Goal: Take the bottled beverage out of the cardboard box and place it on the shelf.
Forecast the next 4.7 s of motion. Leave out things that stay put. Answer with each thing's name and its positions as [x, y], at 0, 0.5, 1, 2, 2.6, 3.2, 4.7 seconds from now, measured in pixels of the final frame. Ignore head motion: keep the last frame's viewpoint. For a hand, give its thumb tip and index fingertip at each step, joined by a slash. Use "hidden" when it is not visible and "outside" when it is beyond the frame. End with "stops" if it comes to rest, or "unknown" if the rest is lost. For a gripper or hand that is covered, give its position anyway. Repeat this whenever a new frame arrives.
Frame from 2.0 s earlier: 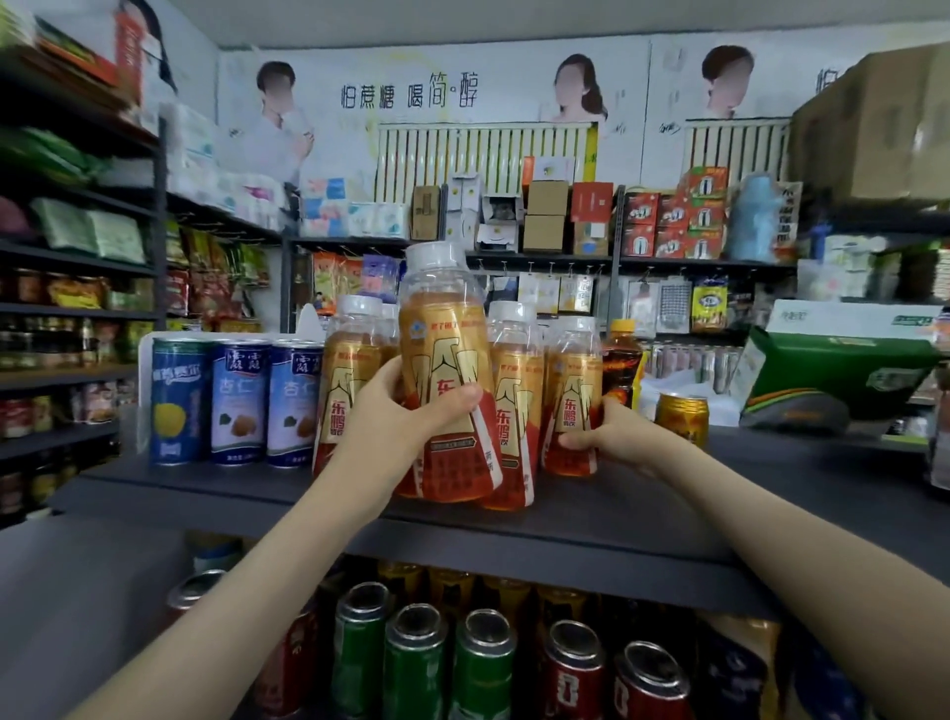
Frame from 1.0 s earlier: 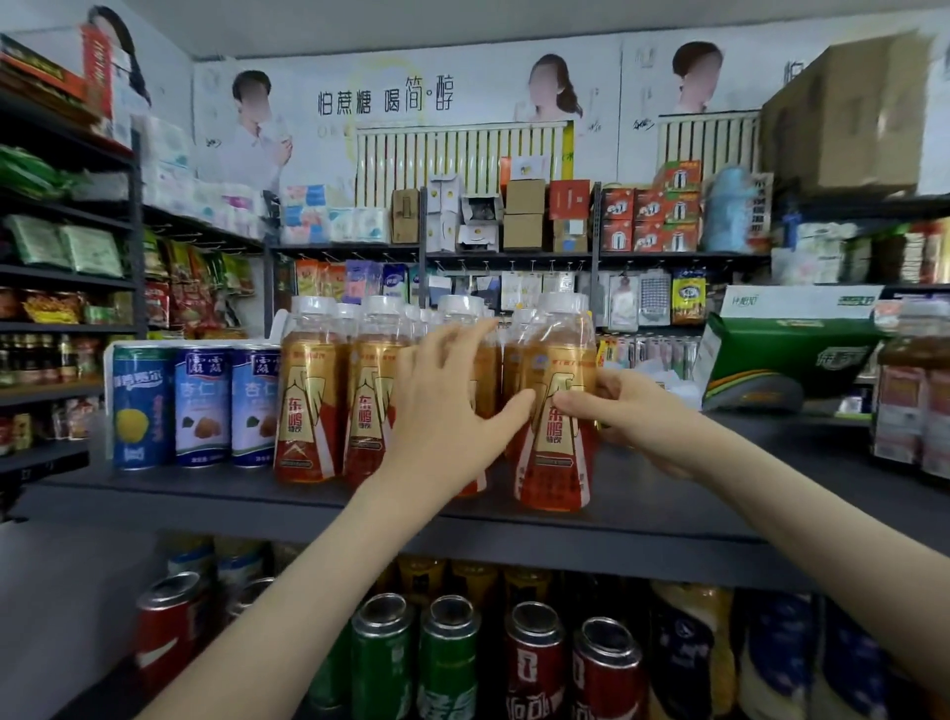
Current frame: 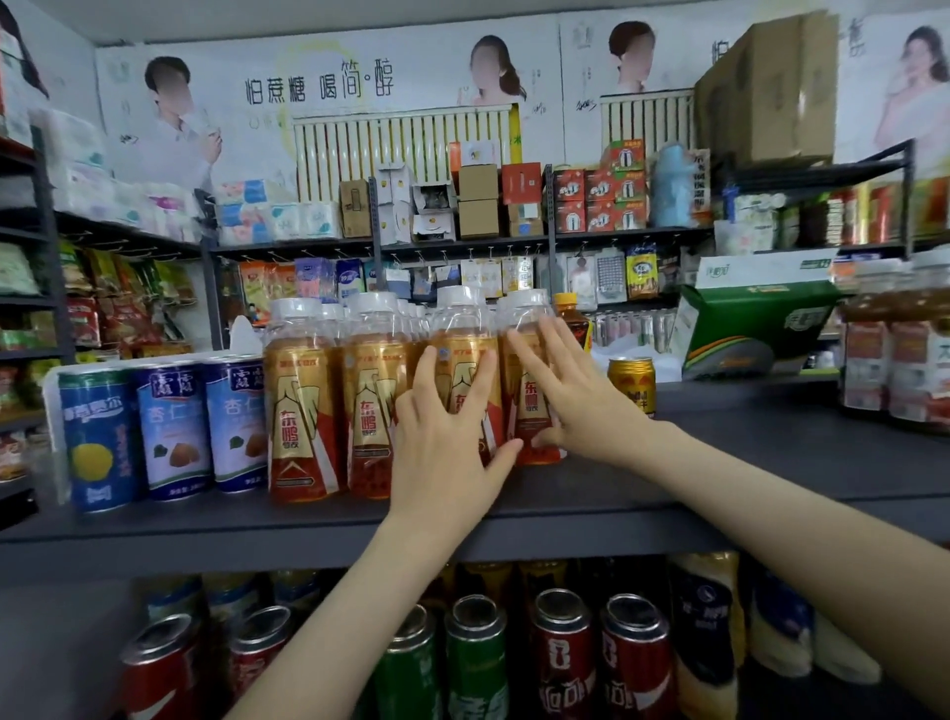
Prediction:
amber energy drink bottle with clear cap: [530, 379] [531, 386] [420, 547] stops
left hand: [515, 438]/[487, 348] [493, 478]/[471, 395] outside unknown
right hand: [531, 434]/[516, 324] [534, 446]/[531, 349] outside outside outside outside outside

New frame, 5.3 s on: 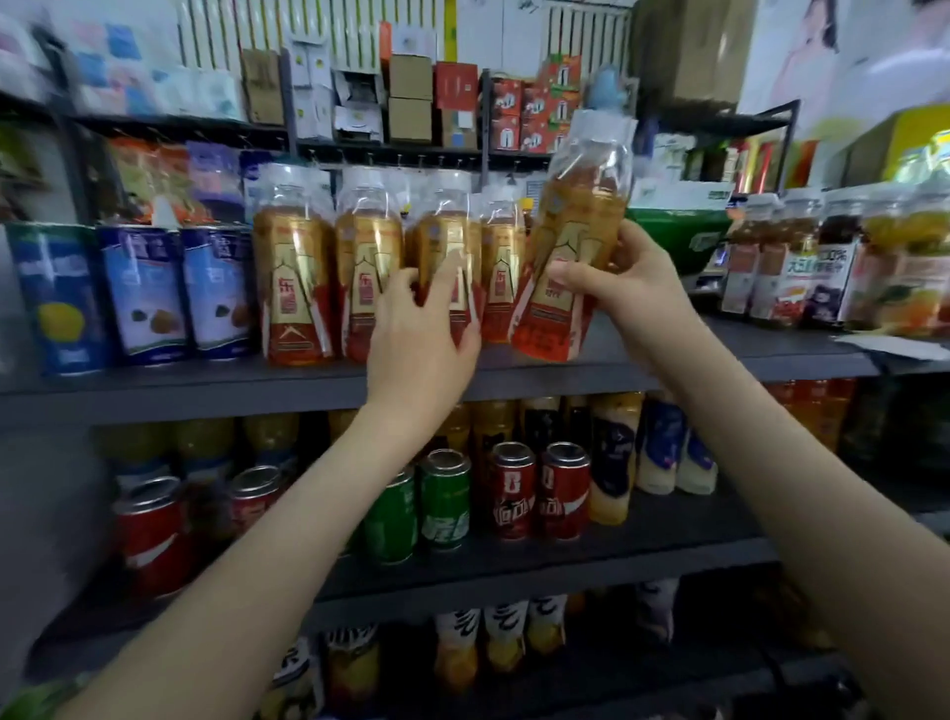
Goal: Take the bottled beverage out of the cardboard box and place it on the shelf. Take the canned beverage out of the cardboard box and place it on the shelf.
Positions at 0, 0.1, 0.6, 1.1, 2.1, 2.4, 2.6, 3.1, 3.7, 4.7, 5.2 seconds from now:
amber energy drink bottle with clear cap: [572, 238] [552, 247] [510, 266] [511, 267] hidden hidden hidden hidden hidden [505, 272] [505, 272]
gold Red Bull can: outside outside outside outside outside outside outside outside outside [755, 655] [766, 318]
gold Red Bull can: outside outside outside outside outside outside outside outside outside [842, 652] [865, 340]
left hand: [473, 318]/[451, 246] [476, 315]/[448, 241] [472, 312]/[446, 229] [488, 336]/[461, 267] outside outside outside outside outside [844, 704]/[731, 554] [810, 337]/[761, 244]
right hand: [546, 274]/[570, 234] [533, 278]/[554, 244] [510, 286]/[508, 252] [504, 313]/[536, 258] outside outside outside outside outside [815, 670]/[840, 575] [844, 345]/[893, 286]

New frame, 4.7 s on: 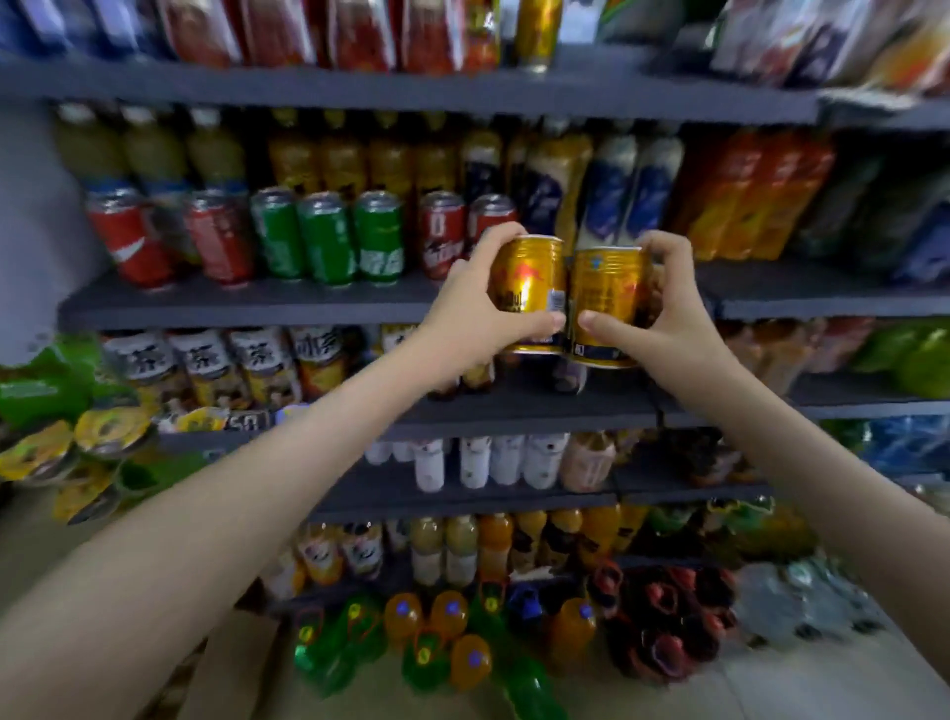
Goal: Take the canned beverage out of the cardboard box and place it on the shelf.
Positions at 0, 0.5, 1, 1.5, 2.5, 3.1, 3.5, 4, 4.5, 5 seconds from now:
gold Red Bull can: [528, 292] [649, 14] [527, 9] [542, 1] [614, 3] [588, 40] [589, 39] [590, 30] stops
gold Red Bull can: [607, 306] [756, 41] [639, 24] [590, 41] hidden [631, 47] [629, 45] [636, 33] stops
left hand: [575, 318]/[537, 227] [690, 30]/outside [565, 22]/outside [578, 13]/outside [655, 12]/outside [597, 28]/outside [595, 24]/outside [622, 27]/[613, 18] [659, 68]/[649, 61] [430, 538]/[419, 537]
right hand: [583, 316]/[626, 252] [728, 45]/outside [615, 31]/outside [572, 51]/[600, 3] outside [630, 40]/[635, 5] [630, 39]/[629, 4] [640, 43]/[642, 33] [660, 76]/[645, 57] [428, 511]/[408, 495]

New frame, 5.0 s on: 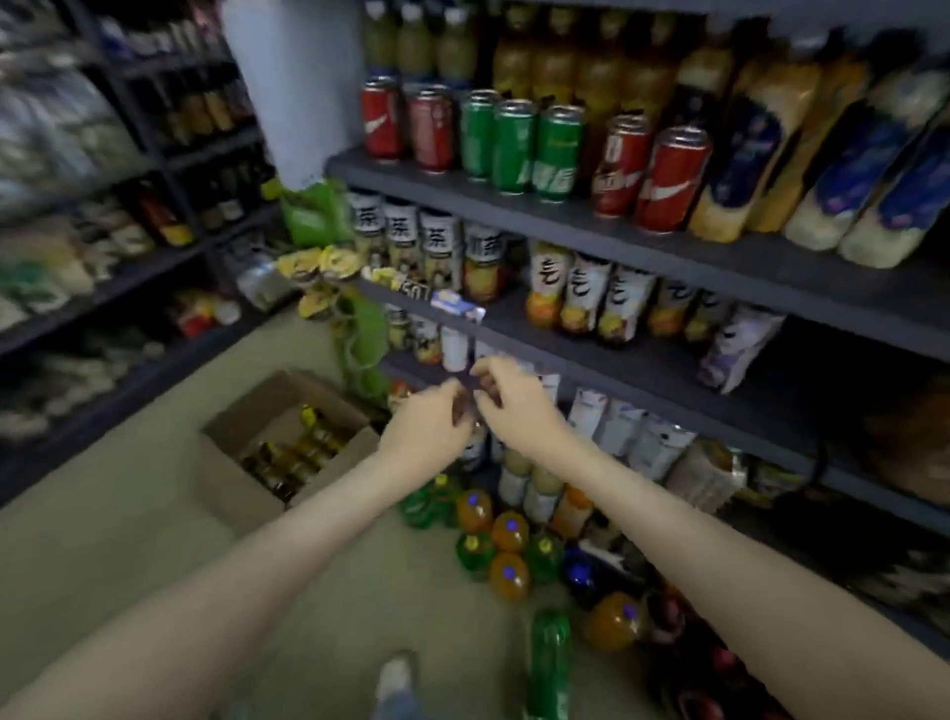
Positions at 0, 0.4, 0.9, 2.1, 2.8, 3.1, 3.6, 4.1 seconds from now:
gold Red Bull can: hidden hidden [184, 405] [258, 443] [262, 291] [374, 325] [630, 323] outside
gold Red Bull can: hidden hidden hidden [305, 411] [300, 291] [412, 327] [724, 363] outside
left hand: [468, 408]/[462, 405] [254, 443]/[253, 431] [189, 425]/[186, 420] [270, 454]/[249, 433] [262, 304]/[264, 274] [376, 349]/[382, 285] [665, 311]/[676, 248] outside
right hand: [478, 389]/[471, 372] [280, 421]/[279, 405] [263, 410]/[263, 388] [299, 414]/[302, 401] [295, 271]/[299, 293] [394, 294]/[418, 329] [745, 329]/[707, 347] outside

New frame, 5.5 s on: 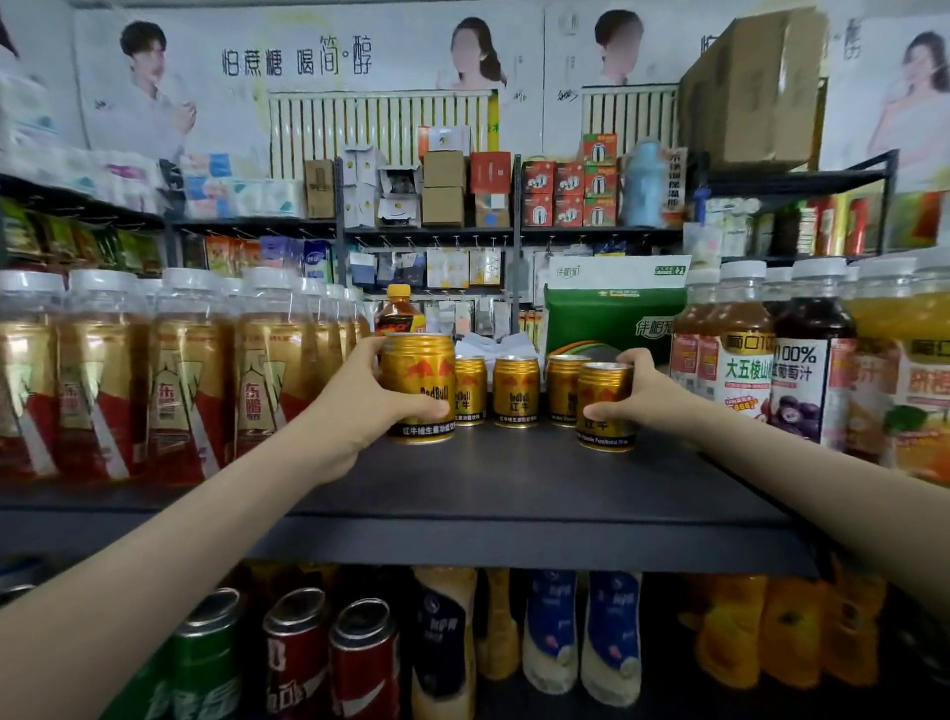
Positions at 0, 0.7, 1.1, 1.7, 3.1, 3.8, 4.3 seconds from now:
gold Red Bull can: [419, 387] [389, 423] [395, 422] [443, 416] [439, 402] [446, 404] [452, 402]
gold Red Bull can: [606, 407] [603, 374] [623, 375] [624, 392] stops
left hand: [451, 415]/[406, 340] [421, 434]/[363, 379] [432, 416]/[368, 379] [473, 417]/[439, 376] [459, 396]/[444, 349] [460, 398]/[454, 357] [466, 393]/[473, 349]
right hand: [585, 411]/[613, 362] [586, 382]/[617, 338] [602, 381]/[633, 340] [635, 390]/[608, 347] [524, 408]/[506, 339] [527, 403]/[507, 335] [561, 404]/[547, 347]

